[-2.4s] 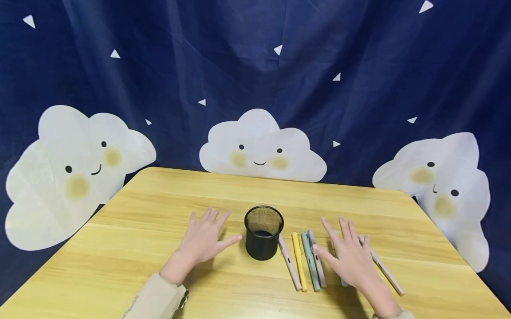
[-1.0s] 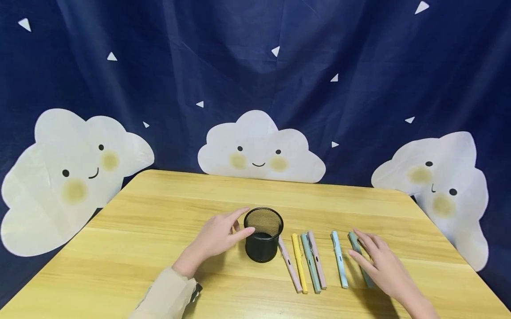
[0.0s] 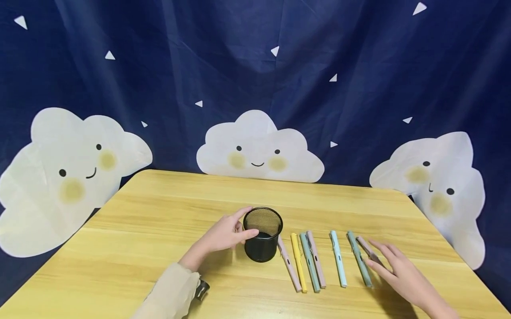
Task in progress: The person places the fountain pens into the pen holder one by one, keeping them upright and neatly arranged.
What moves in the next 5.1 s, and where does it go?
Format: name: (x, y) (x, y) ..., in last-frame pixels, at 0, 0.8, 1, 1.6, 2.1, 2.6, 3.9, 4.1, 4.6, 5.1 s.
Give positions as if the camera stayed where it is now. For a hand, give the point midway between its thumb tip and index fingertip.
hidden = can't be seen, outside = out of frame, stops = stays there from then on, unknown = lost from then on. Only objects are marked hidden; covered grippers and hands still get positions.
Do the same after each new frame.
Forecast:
pale pink fountain pen: (377, 261) (377, 261) (377, 261) (377, 261) (377, 261) (377, 261) (379, 266) (377, 265) (369, 255) (363, 248)
right hand: (367, 251) (366, 250) (366, 249) (367, 249) (366, 249) (364, 249) (366, 252) (365, 249) (361, 239) (360, 232)

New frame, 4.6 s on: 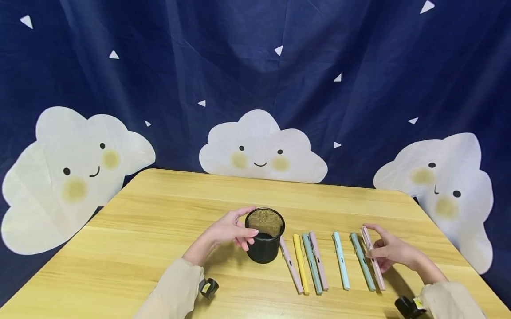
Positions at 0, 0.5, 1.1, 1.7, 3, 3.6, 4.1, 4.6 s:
pale pink fountain pen: (373, 258) (367, 251) (358, 244) (346, 238) (320, 230) (310, 218) (307, 212) (306, 210)
right hand: (365, 241) (364, 234) (355, 226) (343, 218) (321, 210) (315, 200) (314, 197) (315, 195)

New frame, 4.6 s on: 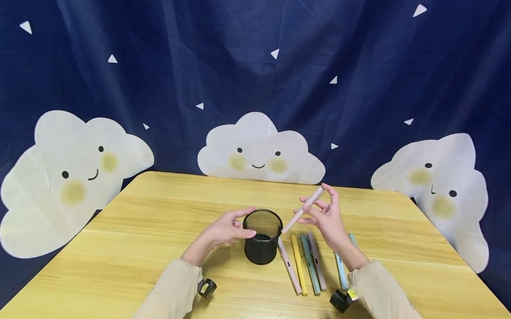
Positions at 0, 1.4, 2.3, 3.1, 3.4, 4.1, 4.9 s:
pale pink fountain pen: (303, 210) (282, 218) (275, 229) (273, 230) (271, 233) (268, 234) (259, 233)
right hand: (312, 196) (290, 203) (280, 210) (277, 212) (275, 215) (272, 215) (281, 215)

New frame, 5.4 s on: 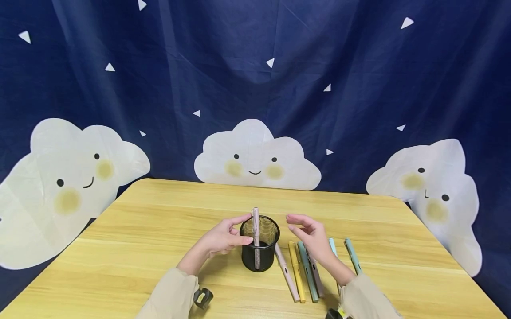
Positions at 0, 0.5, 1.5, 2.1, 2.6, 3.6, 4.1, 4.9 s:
right hand: (288, 223) (298, 227) (320, 231) (334, 237) (343, 239) (349, 242) (350, 244) (348, 247)

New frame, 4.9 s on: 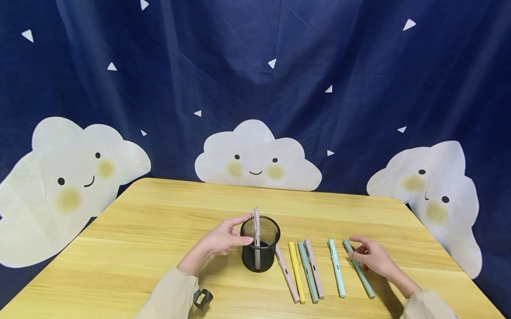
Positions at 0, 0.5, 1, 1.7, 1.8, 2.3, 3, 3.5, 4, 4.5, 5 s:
sage green fountain pen: (359, 269) (358, 268) (358, 268) (359, 267) (359, 267) (360, 265) (359, 261) (352, 255) (350, 246) (342, 238) (333, 231)
right hand: (348, 247) (343, 251) (345, 252) (347, 251) (347, 251) (349, 245) (348, 249) (344, 241) (343, 233) (338, 225) (333, 218)

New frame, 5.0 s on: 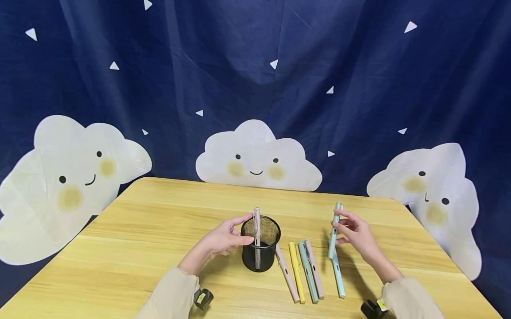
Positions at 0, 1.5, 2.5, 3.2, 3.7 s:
sage green fountain pen: (335, 230) (313, 212) (296, 211) (287, 212) (282, 216)
right hand: (333, 219) (316, 202) (299, 200) (289, 202) (284, 205)

